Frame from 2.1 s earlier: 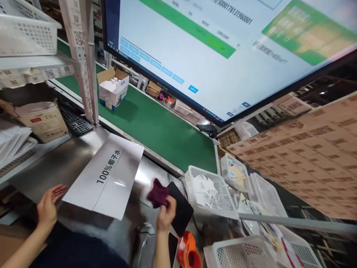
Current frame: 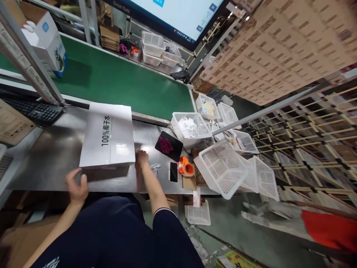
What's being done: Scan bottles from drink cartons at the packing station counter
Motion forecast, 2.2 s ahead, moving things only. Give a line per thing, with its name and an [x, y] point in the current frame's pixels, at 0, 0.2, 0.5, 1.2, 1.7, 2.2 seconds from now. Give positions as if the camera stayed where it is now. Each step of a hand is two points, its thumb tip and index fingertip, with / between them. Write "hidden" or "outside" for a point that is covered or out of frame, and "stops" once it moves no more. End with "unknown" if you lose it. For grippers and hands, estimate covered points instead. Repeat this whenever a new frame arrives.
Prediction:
white coconut water carton: [109, 138] [109, 138] [101, 137] [94, 134] stops
small box cutter: hidden [151, 152] [131, 129] [114, 106] [112, 114] [111, 147]
left hand: [84, 173]/[78, 170] [85, 177]/[78, 171] [87, 165]/[88, 157] [87, 164]/[91, 157] [88, 164]/[90, 157] [86, 164]/[88, 156]
right hand: [137, 154]/[137, 153] [149, 151]/[150, 148] [131, 127]/[132, 125] [115, 106]/[115, 109] [113, 114]/[113, 116] [112, 150]/[111, 151]

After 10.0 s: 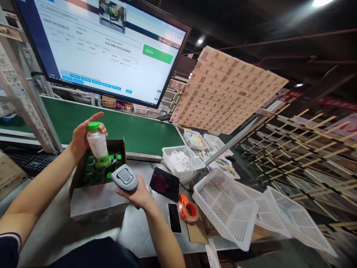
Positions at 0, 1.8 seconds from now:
gray handheld barcode scanner: [125, 178] [150, 209]
green-capped drink bottle: [98, 142] [102, 166]
left hand: [89, 122]/[102, 115] [103, 169]/[104, 167]
right hand: [114, 192]/[119, 177] [142, 214]/[145, 219]

